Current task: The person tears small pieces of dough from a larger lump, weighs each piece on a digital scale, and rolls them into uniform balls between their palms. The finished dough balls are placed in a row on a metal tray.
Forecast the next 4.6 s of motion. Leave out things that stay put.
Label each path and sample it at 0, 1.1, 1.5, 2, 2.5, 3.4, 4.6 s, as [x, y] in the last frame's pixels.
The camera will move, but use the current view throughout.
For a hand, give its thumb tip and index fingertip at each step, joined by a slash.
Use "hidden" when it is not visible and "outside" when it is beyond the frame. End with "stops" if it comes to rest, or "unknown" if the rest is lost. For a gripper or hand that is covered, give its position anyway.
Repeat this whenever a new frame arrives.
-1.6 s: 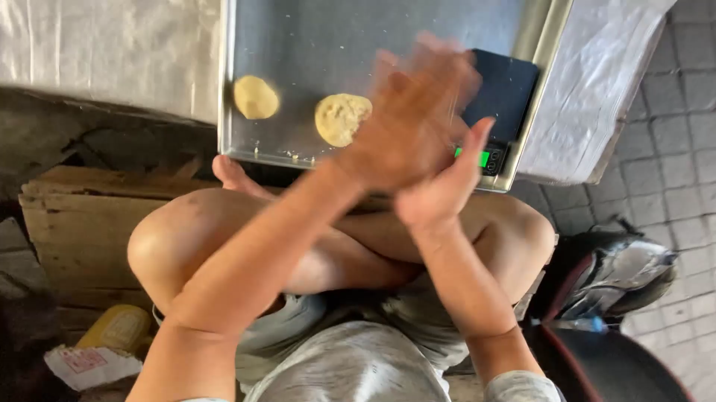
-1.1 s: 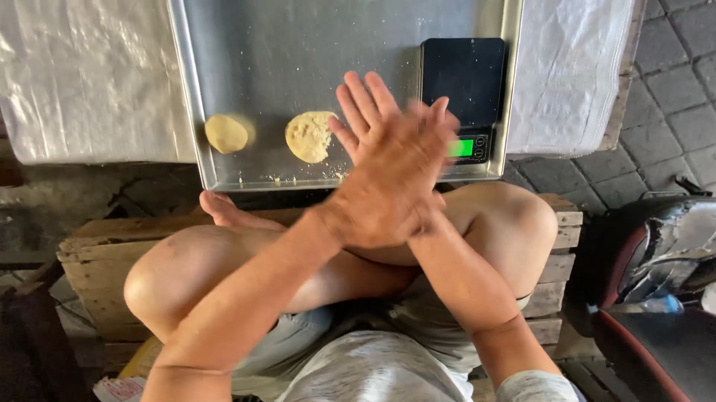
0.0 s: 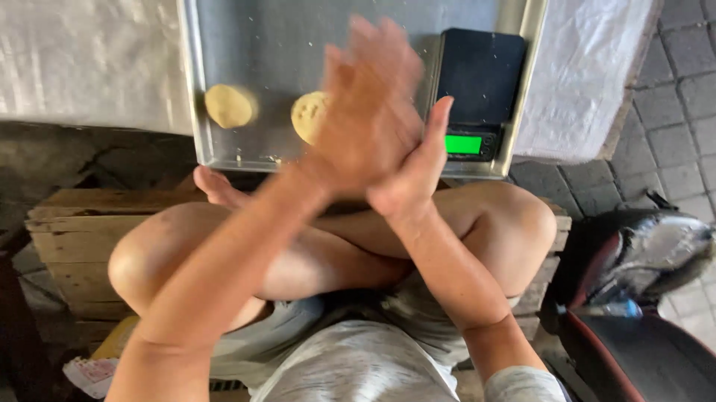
small oval dough ball: hidden hidden [361, 97] [359, 38] outside outside hidden
large crumbly dough lump: [310, 116] [310, 116] [310, 116] [310, 116] [310, 116] [310, 116] [324, 130]
left hand: [427, 120]/[413, 46] [396, 67]/[390, 15] [306, 8]/outside [410, 156]/[430, 72] [341, 146]/[337, 22] [356, 158]/[361, 32] [327, 87]/[313, 84]
right hand: [443, 101]/[378, 75] [437, 103]/[349, 80] [396, 101]/[359, 73] [361, 38]/[362, 16] outside outside [352, 125]/[357, 107]

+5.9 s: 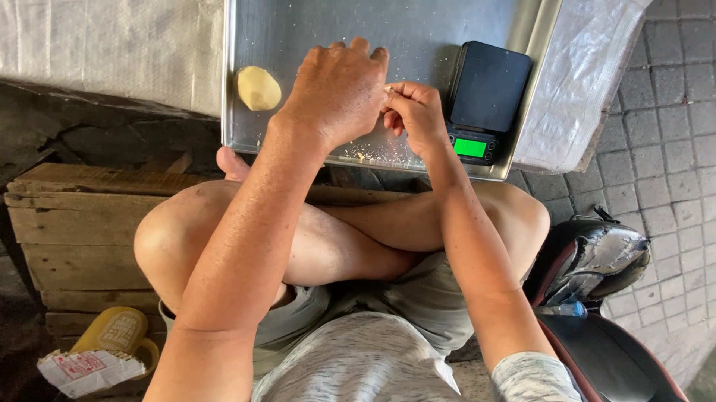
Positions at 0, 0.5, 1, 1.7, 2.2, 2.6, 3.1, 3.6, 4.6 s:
small torn dough piece: [387, 92] [437, 100] [410, 105] [481, 97] stops
large crumbly dough lump: hidden [394, 105] [379, 110] [375, 108] stops
left hand: [373, 88]/[369, 73] [375, 91]/[370, 74] [384, 99]/[371, 72] [379, 101]/[368, 73] [384, 103]/[378, 61] [381, 100]/[379, 68] [386, 108]/[385, 66] [385, 110]/[385, 67] [383, 110]/[381, 72]
right hand: [380, 93]/[380, 106] [433, 98]/[432, 95] [409, 106]/[403, 111] [486, 99]/[489, 100] [389, 115]/[399, 122] [386, 108]/[396, 116] [393, 108]/[396, 115] [386, 111]/[396, 119] [477, 106]/[483, 104]

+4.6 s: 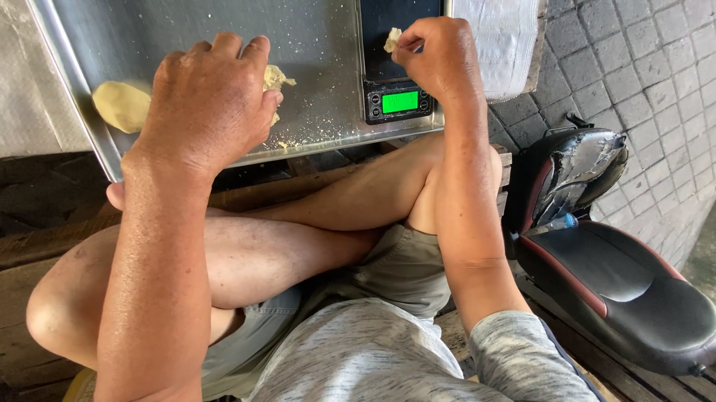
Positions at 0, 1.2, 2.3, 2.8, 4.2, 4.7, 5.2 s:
small torn dough piece: [393, 40] [377, 34] hidden [387, 37] [326, 28] [321, 46] [322, 37]
large crumbly dough lump: [273, 85] [258, 85] [264, 87] [266, 87] [283, 89] stops
left hand: [274, 91]/[255, 47] [274, 88]/[252, 46] [268, 88]/[249, 36] [267, 89]/[251, 39] [317, 43]/[324, 26] [323, 65]/[317, 26] [316, 45]/[322, 55]
right hand: [392, 52]/[398, 49] [375, 42]/[375, 32] [355, 45]/[344, 39] [388, 45]/[391, 43] [338, 46]/[335, 42] [334, 53]/[322, 58] [313, 43]/[323, 42]

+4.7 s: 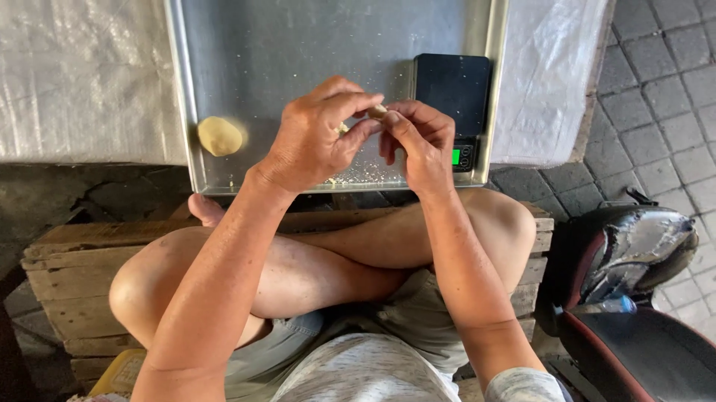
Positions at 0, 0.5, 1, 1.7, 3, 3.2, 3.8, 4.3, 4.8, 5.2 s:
left hand: [379, 123]/[379, 95] [376, 109]/[379, 116] [375, 106]/[375, 102] [379, 117]/[381, 118] [388, 130]/[380, 120] [365, 117]/[378, 105] [372, 109]/[377, 95] [369, 111]/[383, 107] [373, 114]/[384, 108] [370, 118]/[385, 114]
right hand: [389, 115]/[379, 117] [374, 105]/[382, 105] [374, 116]/[381, 119] [368, 127]/[377, 99] [386, 116]/[385, 144] [379, 116]/[368, 140] [382, 111]/[380, 146] [384, 103]/[370, 142] [388, 106]/[376, 142] [389, 104]/[377, 140]

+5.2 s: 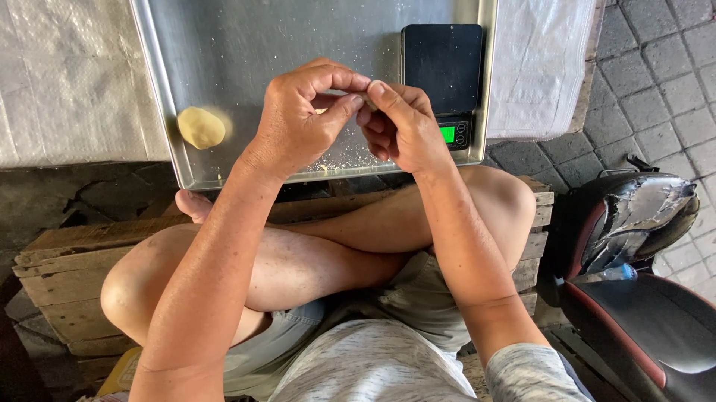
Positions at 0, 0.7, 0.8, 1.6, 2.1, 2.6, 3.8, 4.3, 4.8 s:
small torn dough piece: [368, 99] [365, 95] [365, 91] [374, 105] [360, 90] [357, 84] [353, 85] [360, 84] [369, 92]
left hand: [357, 98]/[372, 92] [353, 93]/[366, 84] [352, 93]/[365, 85] [364, 103]/[384, 94] [365, 94]/[364, 84] [349, 79]/[359, 99] [362, 91]/[369, 114] [360, 89]/[375, 98] [357, 85]/[383, 82]
right hand: [376, 81]/[366, 121] [375, 82]/[359, 120] [374, 78]/[367, 117] [369, 110]/[370, 117] [350, 108]/[376, 120] [347, 94]/[359, 68] [359, 95]/[360, 83] [363, 102]/[360, 79] [366, 93]/[366, 76]

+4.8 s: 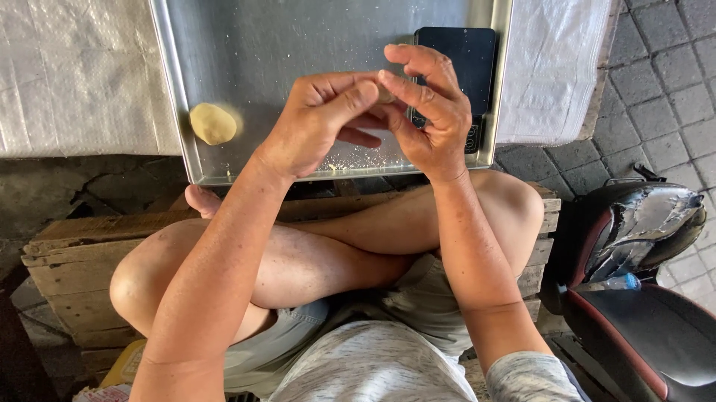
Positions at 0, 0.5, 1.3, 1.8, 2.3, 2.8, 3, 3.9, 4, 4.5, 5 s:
small torn dough piece: [384, 94] [373, 96] [374, 92] [368, 96] [371, 94] [369, 90] [377, 96] [386, 102] [384, 107] [383, 109] [386, 94]
left hand: [372, 86]/[397, 84] [382, 107]/[384, 119] [381, 97]/[391, 113] [395, 105]/[387, 115] [380, 99]/[381, 124] [387, 97]/[365, 121] [377, 94]/[378, 115] [381, 97]/[391, 120] [379, 104]/[397, 121] [380, 105]/[397, 122] [378, 91]/[400, 99]
right hand: [379, 94]/[382, 78] [373, 113]/[369, 90] [384, 103]/[371, 79] [365, 105]/[374, 90] [367, 110]/[372, 85] [375, 91]/[377, 84] [355, 108]/[377, 73] [377, 101]/[375, 95] [379, 106]/[368, 90] [385, 117]/[370, 95] [398, 109]/[390, 92]

